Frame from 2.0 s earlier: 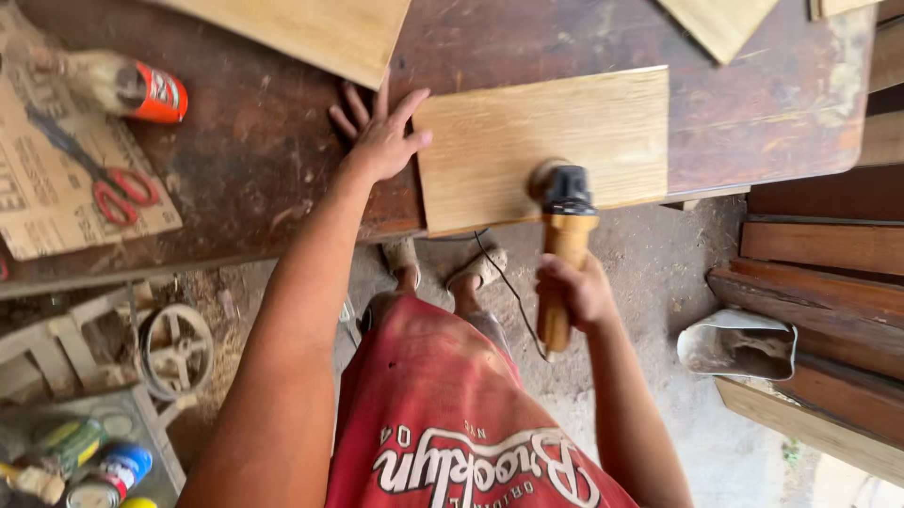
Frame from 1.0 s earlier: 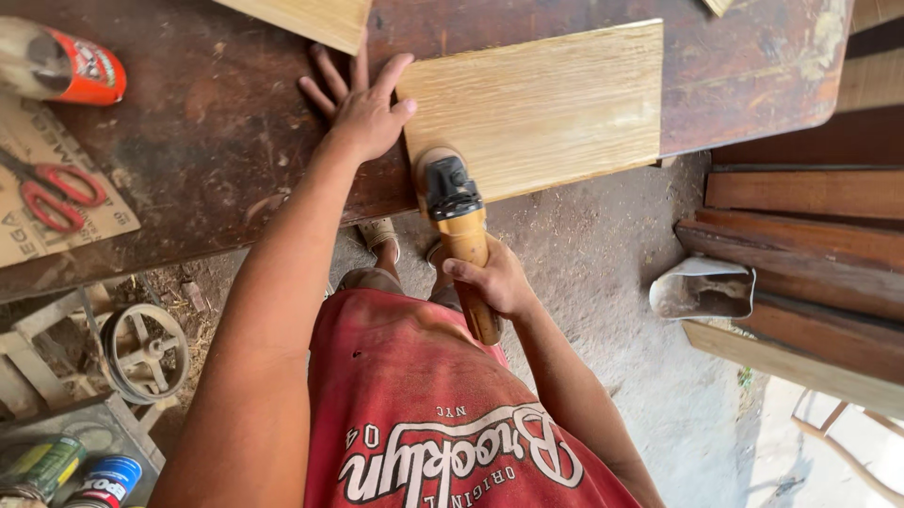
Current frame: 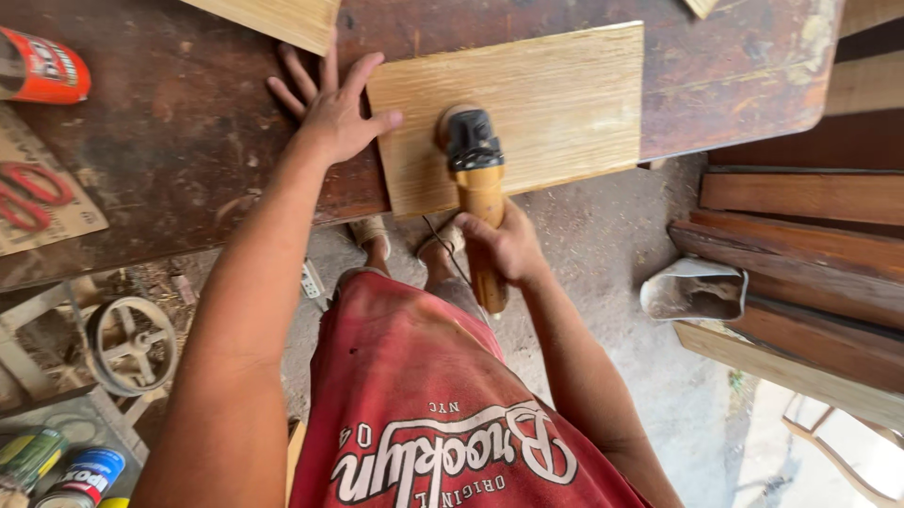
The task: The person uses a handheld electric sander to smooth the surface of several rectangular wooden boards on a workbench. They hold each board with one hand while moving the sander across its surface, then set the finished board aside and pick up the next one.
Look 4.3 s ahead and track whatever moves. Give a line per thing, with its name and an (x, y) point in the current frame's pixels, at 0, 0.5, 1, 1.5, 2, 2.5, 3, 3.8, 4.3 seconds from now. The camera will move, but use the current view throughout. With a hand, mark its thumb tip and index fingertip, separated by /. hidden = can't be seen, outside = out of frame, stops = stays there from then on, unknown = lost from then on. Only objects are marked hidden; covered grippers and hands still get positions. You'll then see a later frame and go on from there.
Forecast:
yellow and black electric sander: (479, 200) (609, 178) (617, 188) (621, 204) (623, 220) (602, 210) (468, 228) (499, 239) (463, 241)
left hand: (395, 120)/(377, 64) (412, 153)/(377, 58) (412, 151)/(372, 54) (407, 146)/(360, 48) (414, 149)/(365, 51) (406, 122)/(373, 34) (394, 110)/(380, 45) (300, 234)/(297, 259) (345, 340)/(356, 332)
right hand: (460, 219)/(470, 210) (592, 190)/(596, 192) (603, 201)/(603, 196) (611, 206)/(610, 202) (613, 227)/(613, 220) (586, 223)/(582, 224) (452, 252)/(460, 237) (481, 260)/(487, 249) (448, 263)/(457, 247)

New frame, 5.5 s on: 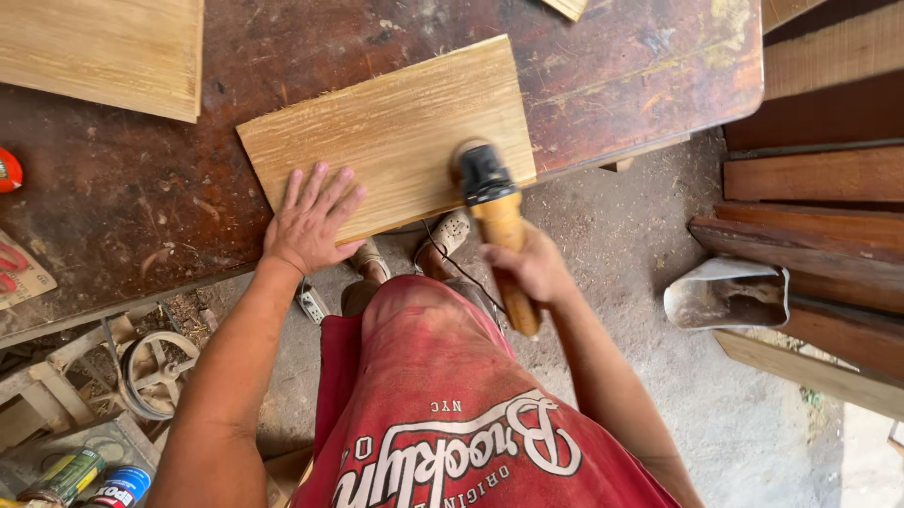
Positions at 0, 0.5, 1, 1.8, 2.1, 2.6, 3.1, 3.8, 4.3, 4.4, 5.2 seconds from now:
yellow and black electric sander: (499, 229) (481, 246) (321, 250) (353, 208) (450, 187) (346, 207) (388, 196) (357, 179) (396, 144) (431, 142) (325, 178)
left hand: (362, 242)/(363, 186) (354, 248)/(333, 184) (285, 250)/(228, 179) (276, 242)/(225, 174) (285, 241)/(223, 171) (291, 241)/(220, 173) (304, 254)/(226, 180) (309, 257)/(228, 180) (300, 253)/(224, 175) (299, 251)/(222, 173) (285, 245)/(211, 171)
right hand: (484, 251)/(493, 234) (464, 262)/(474, 258) (314, 282)/(330, 263) (335, 225)/(354, 223) (430, 195)/(438, 197) (344, 231)/(359, 216) (390, 225)/(395, 205) (353, 208)/(362, 186) (383, 159)/(398, 154) (415, 157)/(427, 156) (310, 188)/(326, 188)

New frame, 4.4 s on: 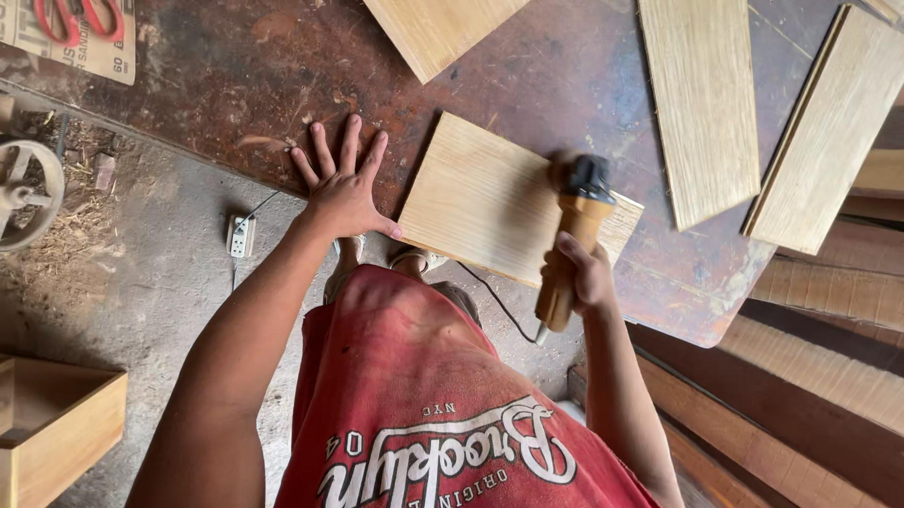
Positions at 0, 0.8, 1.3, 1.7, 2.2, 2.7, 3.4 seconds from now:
yellow and black electric sander: (576, 233) (481, 204) (607, 261) (592, 245) (623, 254) (578, 268) (466, 239)
left hand: (400, 238)/(381, 131) (394, 227)/(372, 121) (478, 214)/(493, 152) (497, 212)/(510, 151) (494, 209)/(505, 148) (490, 214)/(498, 150) (435, 221)/(411, 129)
right hand: (560, 236)/(559, 237) (467, 205)/(470, 208) (596, 253)/(591, 257) (578, 256)/(578, 250) (615, 258)/(609, 256) (564, 282)/(561, 281) (452, 260)/(456, 249)

